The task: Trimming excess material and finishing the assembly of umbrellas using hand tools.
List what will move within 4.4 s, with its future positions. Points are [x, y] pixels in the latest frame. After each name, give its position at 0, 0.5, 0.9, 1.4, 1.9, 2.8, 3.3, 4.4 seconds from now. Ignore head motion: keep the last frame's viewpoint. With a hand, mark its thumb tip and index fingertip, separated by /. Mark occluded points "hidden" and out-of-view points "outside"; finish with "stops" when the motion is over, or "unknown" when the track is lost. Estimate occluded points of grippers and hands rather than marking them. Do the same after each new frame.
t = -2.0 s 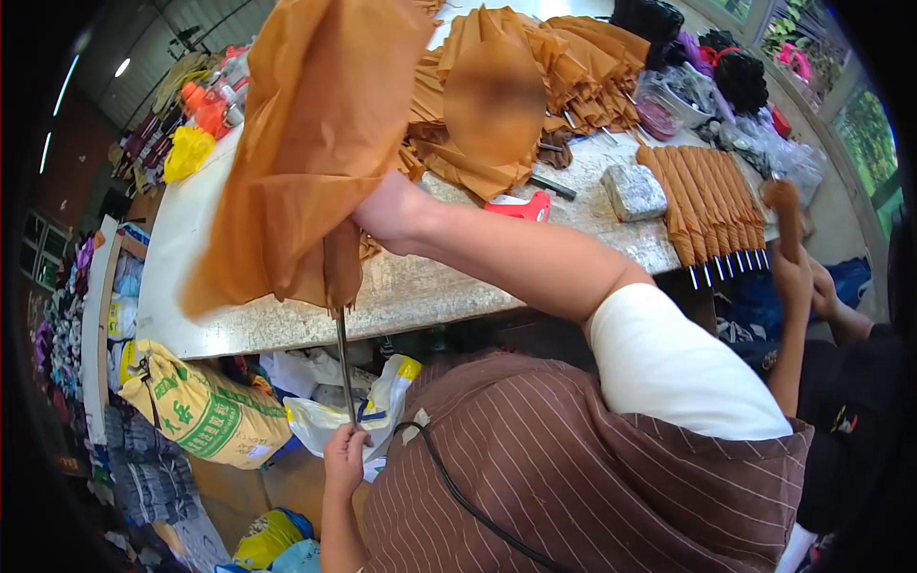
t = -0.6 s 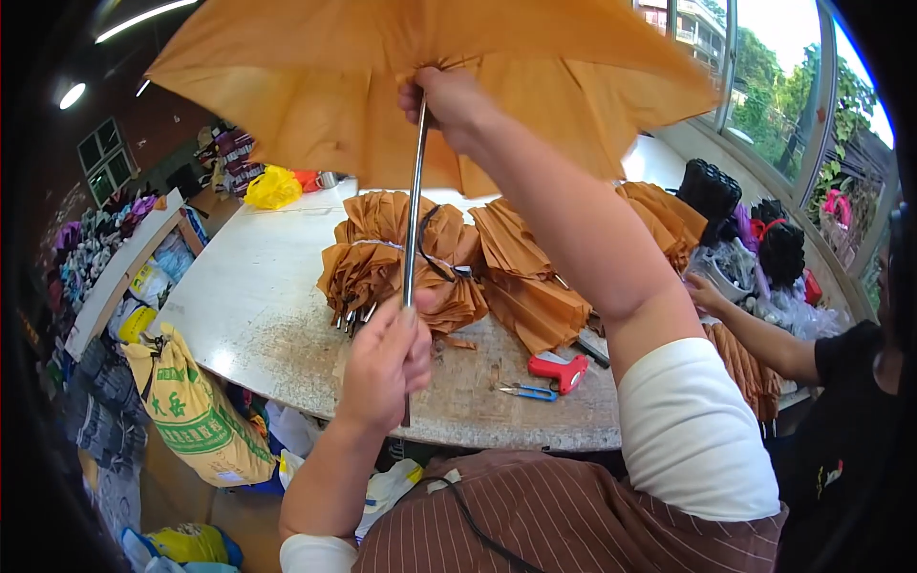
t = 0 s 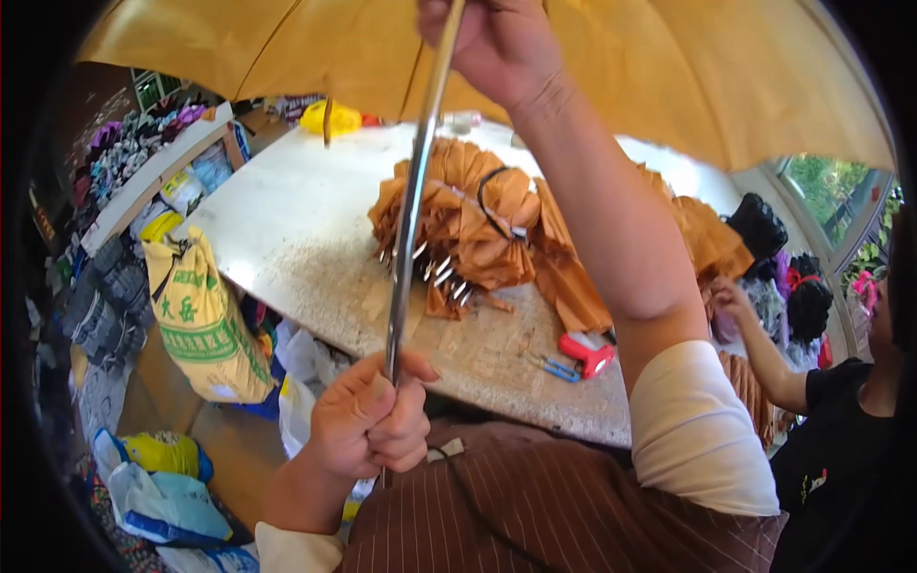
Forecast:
orange-brown umbrella: [451, 50] [420, 262] [416, 353] [405, 350] [404, 351] [410, 358] [407, 340] [397, 353]
blue thread snips: [553, 368] [552, 354] [551, 343] [482, 397] [457, 367] [475, 394] [479, 403] [471, 400]
left hand: [378, 376]/[427, 353] [373, 429]/[404, 432] [434, 427]/[456, 428] [423, 399]/[429, 395] [428, 369]/[436, 371] [418, 397]/[443, 398] [395, 397]/[425, 375] [425, 389]/[432, 391]
right hand: outside [476, 362]/[492, 356] [555, 356]/[554, 353] [494, 405]/[486, 403] [469, 380]/[473, 378] [482, 407]/[480, 413] [491, 411]/[488, 414] [482, 410]/[482, 408]

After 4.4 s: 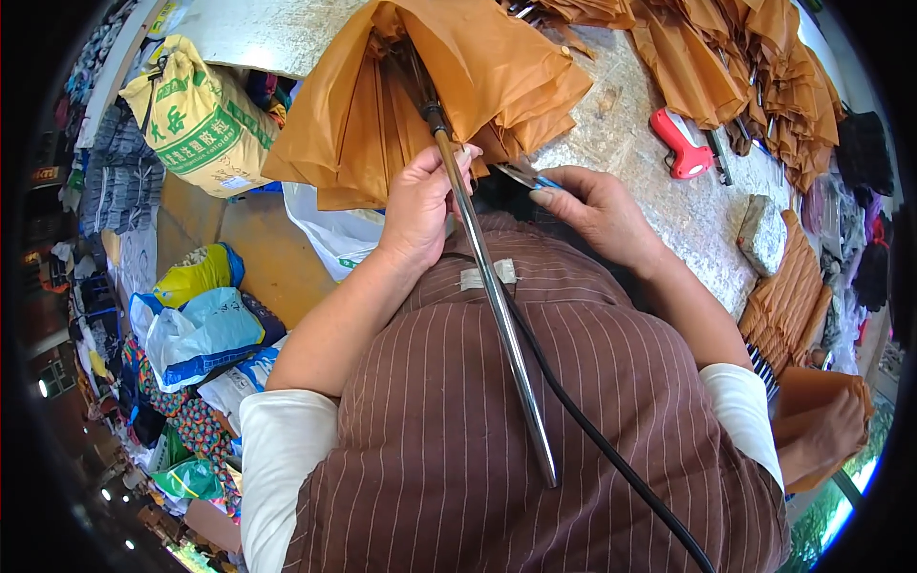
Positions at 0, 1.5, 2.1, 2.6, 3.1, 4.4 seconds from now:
orange-brown umbrella: [423, 97] [432, 101] [428, 104] [431, 104] [436, 108] [445, 95]
blue thread snips: [530, 178] [560, 169] [549, 208] [560, 192] [534, 183] [619, 172]
left hand: [463, 152]/[473, 156] [492, 183]/[498, 190] [498, 144]/[506, 144] [510, 158]/[514, 164] [497, 157]/[502, 167] [529, 219]/[533, 210]
right hand: [543, 195]/[541, 190] [573, 176]/[563, 185] [562, 226]/[564, 217] [570, 214]/[566, 210] [553, 201]/[536, 202] [617, 189]/[623, 184]

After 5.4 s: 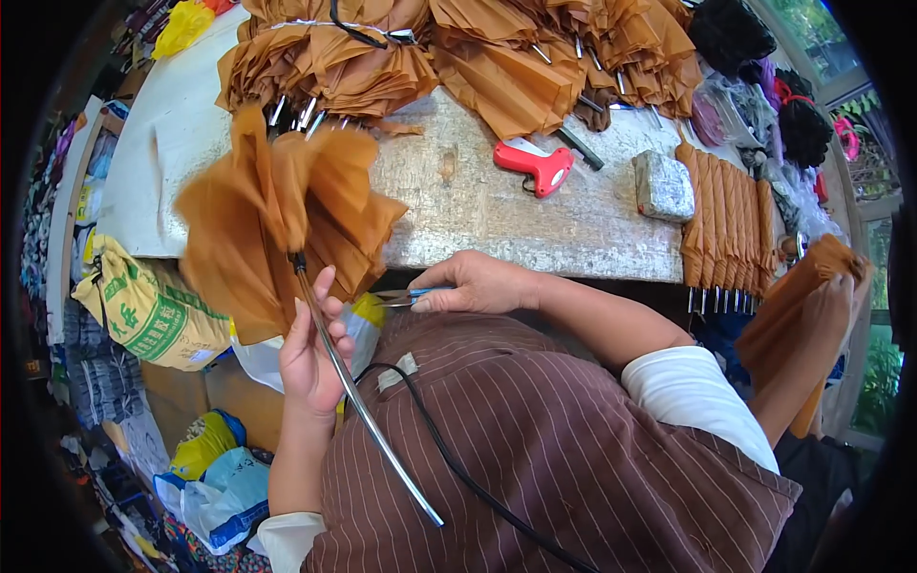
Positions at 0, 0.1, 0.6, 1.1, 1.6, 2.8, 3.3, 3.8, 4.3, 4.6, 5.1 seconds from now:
orange-brown umbrella: [287, 229] [286, 237] [290, 239] [295, 237] [294, 238] [283, 242] [295, 244] [301, 241] [297, 238] [297, 244] [296, 248]
blue thread snips: [405, 297] [413, 289] [452, 243] [359, 249] [353, 255] [313, 263] [397, 242] [436, 286] [429, 288] [399, 284] [380, 282]
left hand: [301, 308]/[324, 272] [310, 308]/[331, 275] [336, 279]/[342, 253] [342, 303]/[357, 300] [340, 310]/[353, 304] [288, 282]/[291, 278] [332, 304]/[337, 294] [356, 260]/[368, 259] [363, 265]/[374, 273] [357, 276]/[366, 278] [367, 281]/[374, 285]
right hand: [424, 306]/[418, 297] [430, 300]/[426, 293] [472, 253]/[461, 255] [377, 260]/[378, 258] [368, 264]/[367, 264] [327, 273]/[339, 267] [398, 248]/[408, 248] [451, 297]/[453, 288] [439, 303]/[439, 295] [410, 299]/[408, 292] [389, 289]/[381, 301]

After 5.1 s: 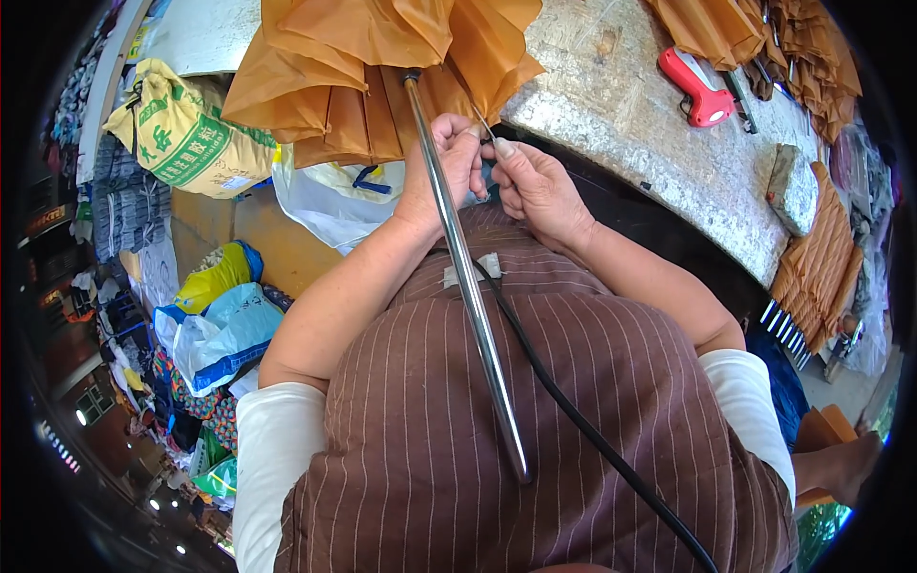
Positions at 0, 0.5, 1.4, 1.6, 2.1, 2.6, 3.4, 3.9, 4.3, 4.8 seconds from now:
orange-brown umbrella: [390, 69] [392, 75] [395, 77] [397, 72] [374, 4] [398, 67] [378, 60] [385, 44] [381, 52] [385, 63]
blue thread snips: [490, 135] [482, 140] [493, 144] [503, 173] [520, 132] [549, 133] [477, 103] [493, 15] [447, 37] [445, 38]
left hand: [472, 129]/[479, 137] [470, 134]/[474, 141] [428, 171]/[457, 170] [408, 145]/[446, 129] [294, 176]/[374, 92] [419, 168]/[455, 148] [341, 16]/[358, 17] [347, 13]/[353, 29] [361, 5]/[357, 37] [372, 8]/[369, 36]
right hand: [500, 147]/[482, 158] [493, 150]/[479, 165] [510, 154]/[489, 174] [514, 160]/[490, 182] [542, 146]/[510, 163] [567, 160]/[554, 154] [488, 114]/[485, 120] [490, 32]/[520, 19] [467, 57]/[502, 41] [461, 52]/[496, 41]

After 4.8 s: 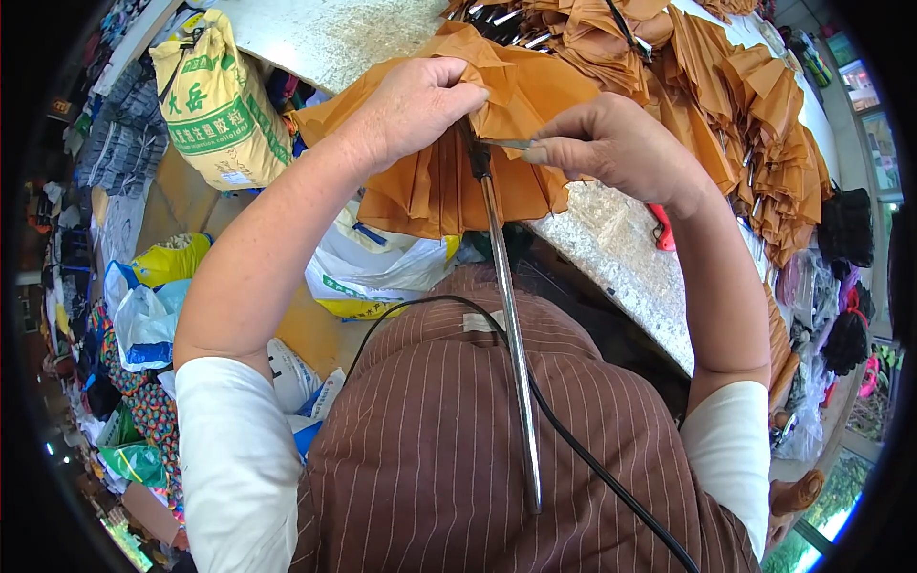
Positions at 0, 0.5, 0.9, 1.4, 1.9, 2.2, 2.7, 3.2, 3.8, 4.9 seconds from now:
orange-brown umbrella: [466, 143] [474, 144] [470, 136] outside outside [617, 4] [716, 86] hidden hidden hidden
blue thread snips: [516, 143] [592, 123] [643, 191] [624, 193] [605, 195] stops
left hand: [476, 96]/[461, 115] [423, 70]/[437, 75] [473, 223]/[501, 227] [393, 190]/[433, 151] [471, 185]/[476, 157] [488, 212]/[490, 199] [550, 120]/[552, 106] [482, 26]/[479, 13] [458, 27]/[448, 31] [475, 270]/[476, 269]
right hand: [530, 162]/[548, 159] [609, 143]/[585, 146] [633, 202]/[636, 197] [647, 97]/[637, 77] outside [645, 56]/[657, 38] [693, 101]/[706, 91] [831, 161]/[853, 154] [691, 230]/[703, 215] [745, 452]/[762, 419]

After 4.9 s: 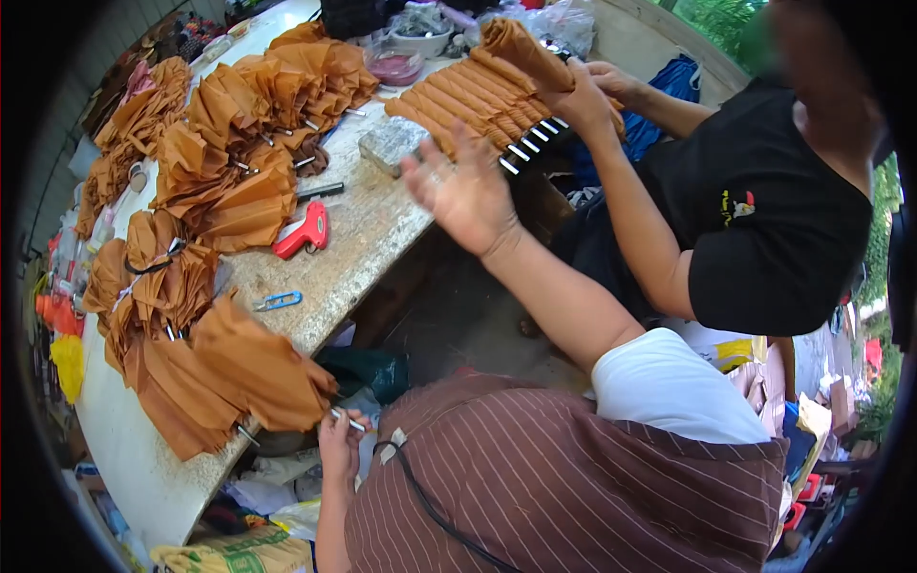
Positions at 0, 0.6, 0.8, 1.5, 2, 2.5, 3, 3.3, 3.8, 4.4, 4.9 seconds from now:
orange-brown umbrella: [265, 370] [275, 349] [275, 350] [275, 343] [278, 341] [263, 340] [211, 314] [256, 300] [216, 264] [248, 298] [254, 306]
wooden stool: hidden hidden hidden [636, 407] [612, 414] [572, 378] [543, 350] [532, 347] [517, 325] [505, 323] [506, 311]
left hand: [343, 413]/[345, 412] [343, 393]/[344, 390] [339, 396]/[342, 392] [328, 378]/[337, 375] [331, 371]/[339, 369] [316, 396]/[320, 394] [297, 421]/[299, 418] [288, 426]/[292, 423] [254, 382]/[262, 378] [268, 366]/[279, 371] [266, 359]/[275, 368]
right hand: [481, 146]/[453, 125] [507, 101]/[495, 88] [482, 114]/[465, 105] [592, 459]/[590, 453] [579, 466]/[579, 459] [538, 439]/[534, 429] [527, 419]/[521, 408] [501, 419]/[494, 407] [484, 403]/[475, 389] [484, 341]/[470, 332] [481, 324]/[474, 314]

